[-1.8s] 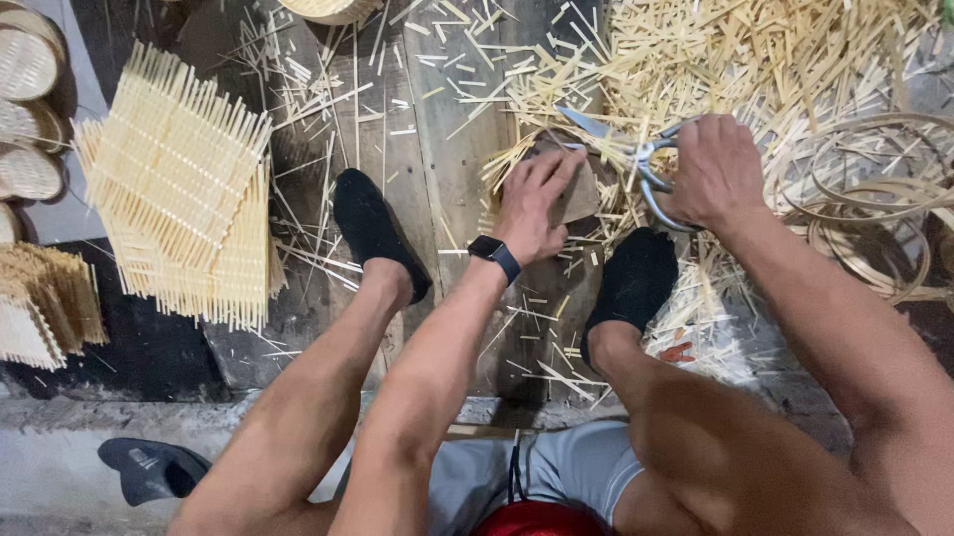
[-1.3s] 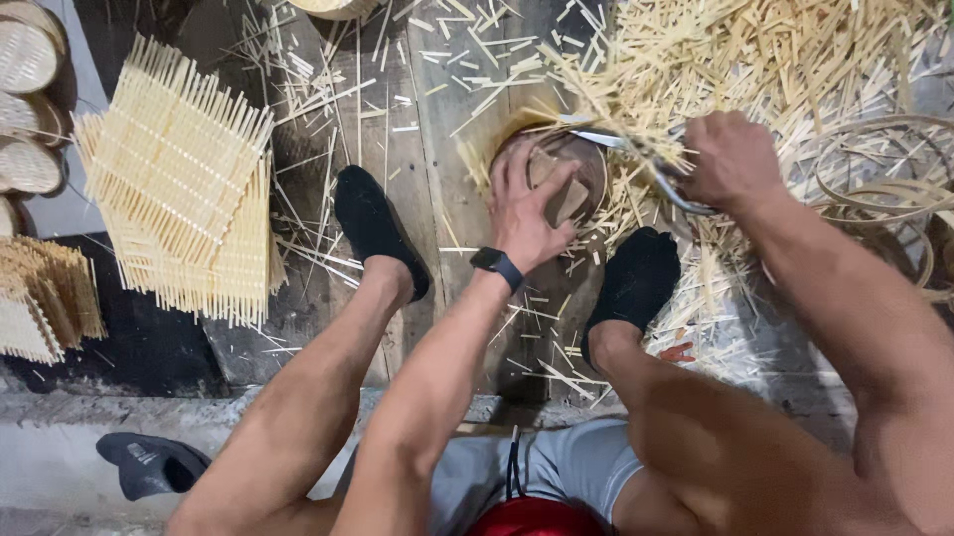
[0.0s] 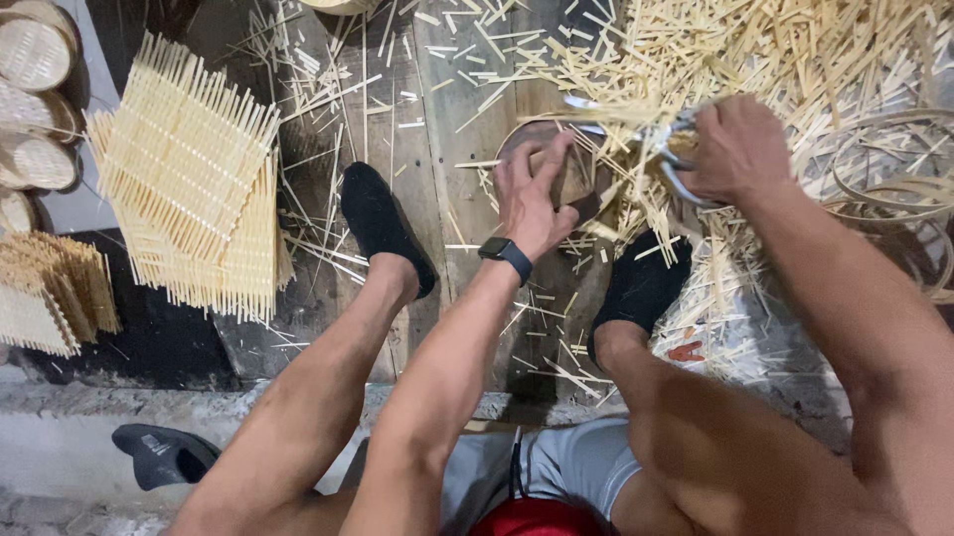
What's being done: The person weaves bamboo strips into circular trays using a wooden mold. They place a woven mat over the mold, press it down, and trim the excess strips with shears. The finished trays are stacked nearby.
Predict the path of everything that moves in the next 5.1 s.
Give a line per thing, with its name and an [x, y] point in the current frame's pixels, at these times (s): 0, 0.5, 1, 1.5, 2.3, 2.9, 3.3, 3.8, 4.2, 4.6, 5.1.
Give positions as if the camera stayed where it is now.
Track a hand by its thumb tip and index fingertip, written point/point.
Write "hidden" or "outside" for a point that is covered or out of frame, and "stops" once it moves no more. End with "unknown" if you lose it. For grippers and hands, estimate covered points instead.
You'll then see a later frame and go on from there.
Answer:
large metal shears: [656, 136] [657, 132] [759, 73] [758, 82] [758, 82] [758, 82] [758, 87] [724, 106] [709, 171] [707, 156] [743, 101]
round wooden mold with block handle: [555, 174] [561, 179] [564, 179] [576, 194] [581, 190] [581, 189] [566, 194] [568, 188] [567, 189] [567, 188] [595, 206]
round woven bamboo tray: [555, 174] [561, 179] [565, 178] [578, 193] [583, 191] [582, 190] [568, 196] [570, 189] [569, 191] [569, 190] [587, 197]
left hand: [563, 211]/[567, 132] [552, 218]/[594, 161] [555, 189]/[530, 151] [561, 157]/[551, 134] [536, 202]/[526, 200] [551, 228]/[558, 221] [529, 218]/[535, 216] [535, 219]/[540, 212] [533, 215]/[537, 209] [533, 212]/[537, 207] [556, 230]/[538, 184]
right hand: [662, 166]/[718, 132] [670, 161]/[715, 129] [733, 113]/[772, 100] [617, 160]/[627, 154] [642, 196]/[637, 192] [620, 214]/[620, 218] [744, 173]/[798, 114] [713, 185]/[754, 146] [699, 202]/[739, 187] [709, 189]/[728, 185] [589, 248]/[637, 197]

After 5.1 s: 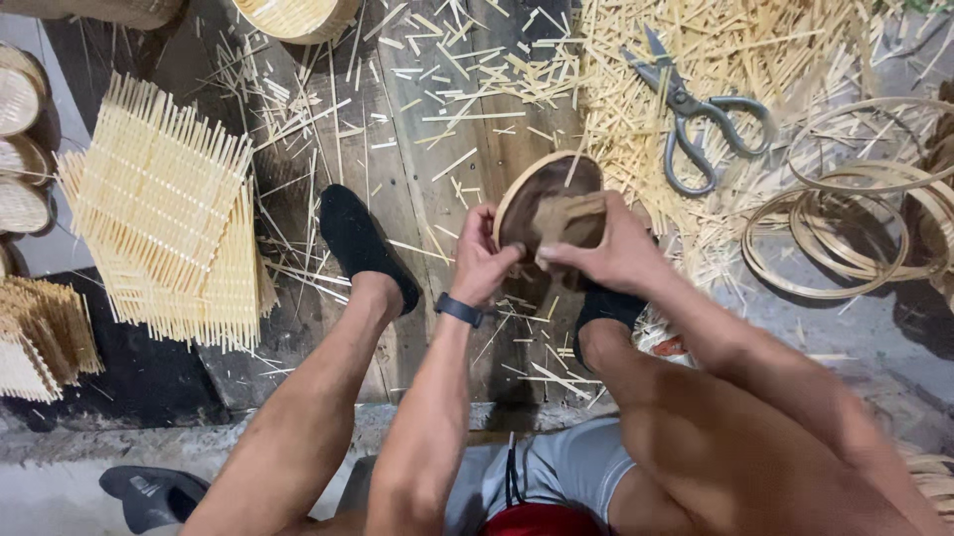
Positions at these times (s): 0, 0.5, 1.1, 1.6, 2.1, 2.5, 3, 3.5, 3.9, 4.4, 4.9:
round wooden mold with block handle: [555, 213] [526, 203] [523, 208] [654, 159] [701, 162] [693, 157] [555, 166] [528, 177] [528, 177] hidden hidden
round woven bamboo tray: [543, 205] [517, 201] [515, 209] [513, 188] outside outside outside stops
woven bamboo mat: [164, 183] [164, 183] [164, 183] [164, 183] [164, 183] [164, 183] [164, 183] [153, 180] [25, 195] [503, 171] [501, 171]
left hand: [519, 240]/[498, 197] [483, 193]/[478, 174] [459, 193]/[472, 205] [449, 242]/[470, 212] [317, 58]/[323, 25] [316, 44]/[323, 14] [501, 155]/[503, 142] [246, 212]/[178, 182] [54, 200]/[24, 181] [488, 242]/[476, 211] [442, 198]/[436, 188]
right hand: [549, 254]/[592, 201] [535, 276]/[517, 204] [519, 238]/[546, 189] [675, 176]/[666, 151] [722, 177]/[714, 156] [706, 172]/[704, 148] [616, 135]/[579, 143] [603, 186]/[596, 191] [611, 177]/[604, 181] [564, 173]/[564, 148] [593, 148]/[607, 125]

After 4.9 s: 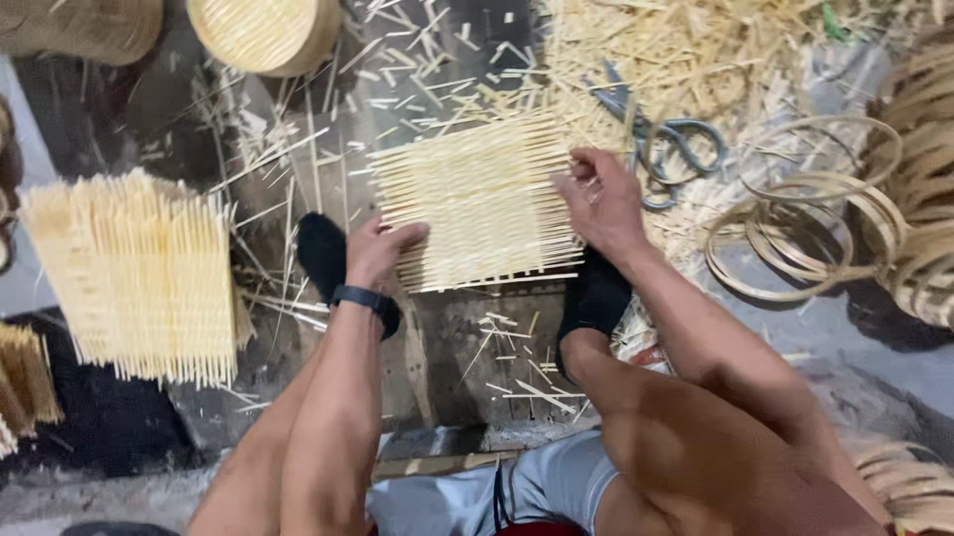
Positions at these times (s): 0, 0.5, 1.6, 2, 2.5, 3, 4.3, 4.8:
woven bamboo mat: [477, 203] [469, 207] [476, 208] [476, 208] [476, 208] [476, 208] [498, 191] [487, 205]
thin bamboo ring: hidden hidden [473, 212] [481, 202] [484, 203] [482, 199] [500, 201] [492, 202]
left hand: [420, 229]/[413, 219] [403, 215]/[334, 192] [374, 174]/[401, 177] [393, 209]/[419, 202] [416, 204]/[411, 194] [426, 207]/[415, 199] [467, 151]/[471, 136] [467, 139]/[470, 148]
right hand: [563, 178]/[574, 158] [877, 89]/[855, 81] [547, 182]/[548, 171] [543, 170]/[538, 153] [545, 180]/[550, 172] [532, 179]/[540, 169] [469, 248]/[463, 171] [475, 123]/[496, 148]

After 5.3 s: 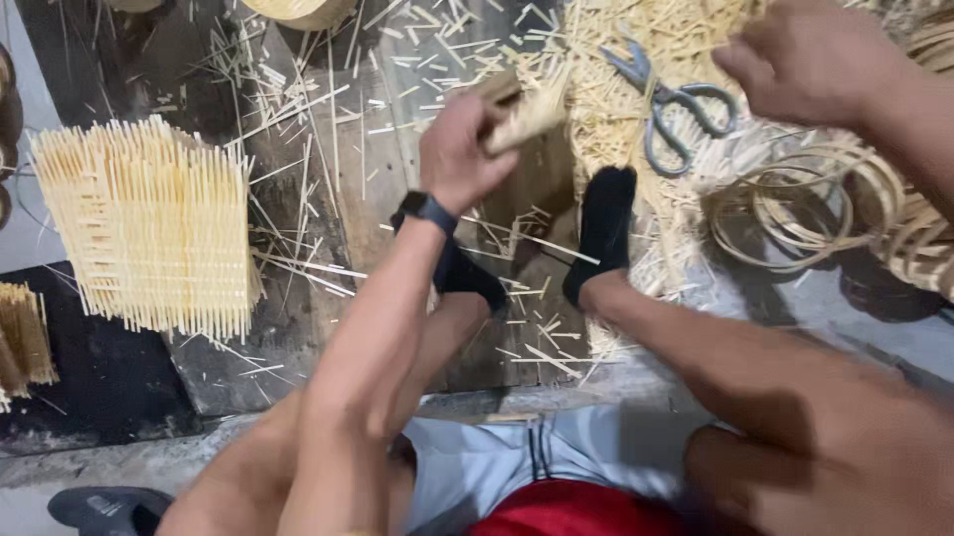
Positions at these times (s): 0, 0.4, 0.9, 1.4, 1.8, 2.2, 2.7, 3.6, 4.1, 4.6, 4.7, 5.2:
large metal shears: [663, 98] [664, 105] [666, 151] [636, 168] [624, 150] [619, 136] [606, 142] [603, 134] [608, 132] [604, 130] [600, 126] [616, 120]
round wooden mold with block handle: [507, 104] [505, 147] [518, 163] [522, 162] [530, 153] [530, 160] [518, 161] [521, 163] [514, 161] [519, 154] stops
woven bamboo mat: [528, 116] [509, 143] [516, 157] [519, 156] [527, 148] [527, 156] [516, 160] [520, 160] [514, 159] [519, 153] stops
left hand: [509, 159]/[496, 131] [521, 184]/[483, 148] [533, 195]/[515, 125] [544, 197]/[514, 131] [559, 187]/[531, 130] [541, 213]/[550, 154] [548, 181]/[502, 125] [536, 196]/[538, 129] [542, 193]/[535, 132] [558, 177]/[507, 115] [556, 185]/[528, 116] [533, 200]/[552, 137]
right hand: [721, 67]/[749, 75] [668, 164]/[705, 127] [640, 179]/[650, 197] [623, 188]/[650, 187] [628, 165]/[655, 155] [629, 161]/[660, 144] [620, 166]/[654, 130] [625, 152]/[648, 138] [615, 159]/[652, 140] [606, 160]/[651, 131] [614, 150]/[647, 134] [629, 148]/[653, 141]

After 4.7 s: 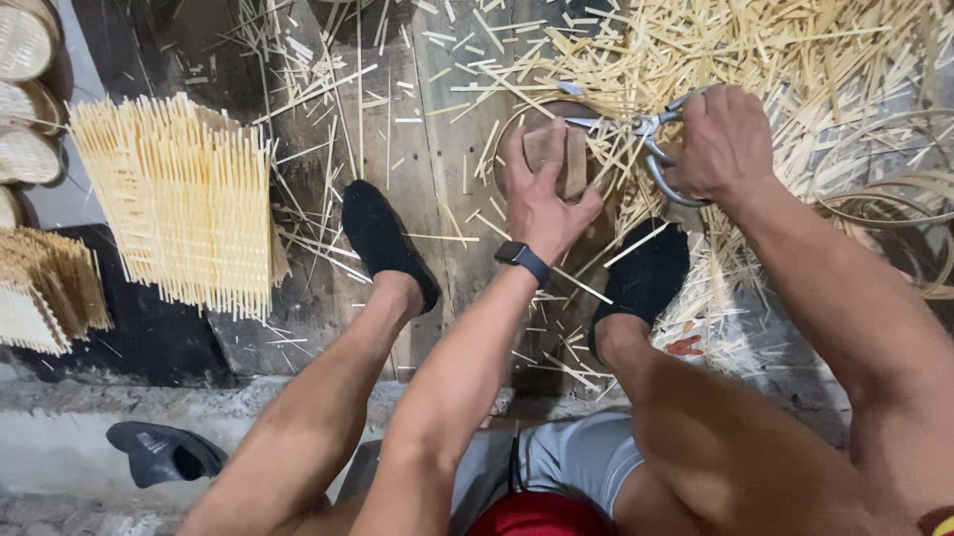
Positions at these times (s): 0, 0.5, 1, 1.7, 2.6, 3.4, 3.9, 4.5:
large metal shears: [647, 128] [667, 121] [762, 82] stops
round wooden mold with block handle: [553, 159] [555, 159] [570, 190] [571, 190] [559, 172] [684, 179] [719, 171] [712, 184]
woven bamboo mat: [553, 159] [554, 159] [568, 188] [569, 190] [557, 174] [559, 172] [536, 164] outside
left hand: [590, 193]/[561, 119] [564, 205]/[589, 140] [553, 123]/[545, 120] [515, 187]/[505, 178] [522, 214]/[525, 214] [453, 122]/[471, 131] [602, 190]/[590, 160] [347, 6]/outside
right hand: [665, 147]/[707, 129] [684, 144]/[715, 136] [634, 178]/[638, 179] [617, 202]/[630, 203] [638, 202]/[635, 197] [723, 185]/[691, 132] [779, 182]/[743, 153] [771, 192]/[741, 156]

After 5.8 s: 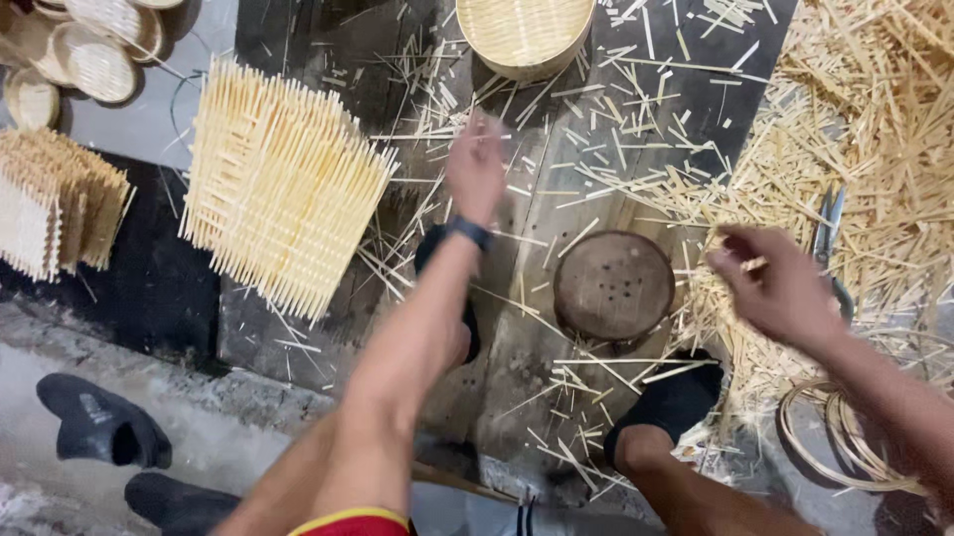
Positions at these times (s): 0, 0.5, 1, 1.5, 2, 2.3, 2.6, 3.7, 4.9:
woven bamboo mat: [283, 188] [283, 188] [283, 188] [283, 188] [283, 188] [283, 188] [283, 188] [289, 168] [609, 249]
left hand: [501, 132]/[480, 119] [453, 13]/[446, 1] [456, 4]/[461, 21] [476, 13]/[461, 4] [389, 129]/[338, 85] [436, 30]/[408, 22] [467, 6]/outside [355, 224]/[314, 181] [563, 318]/[581, 284]
right hand: [710, 257]/[718, 235] outside outside/[603, 2] outside/[591, 1] [727, 108]/[732, 89] [713, 132]/[709, 111] [601, 4]/outside [880, 330]/[880, 326] [651, 263]/[658, 250]

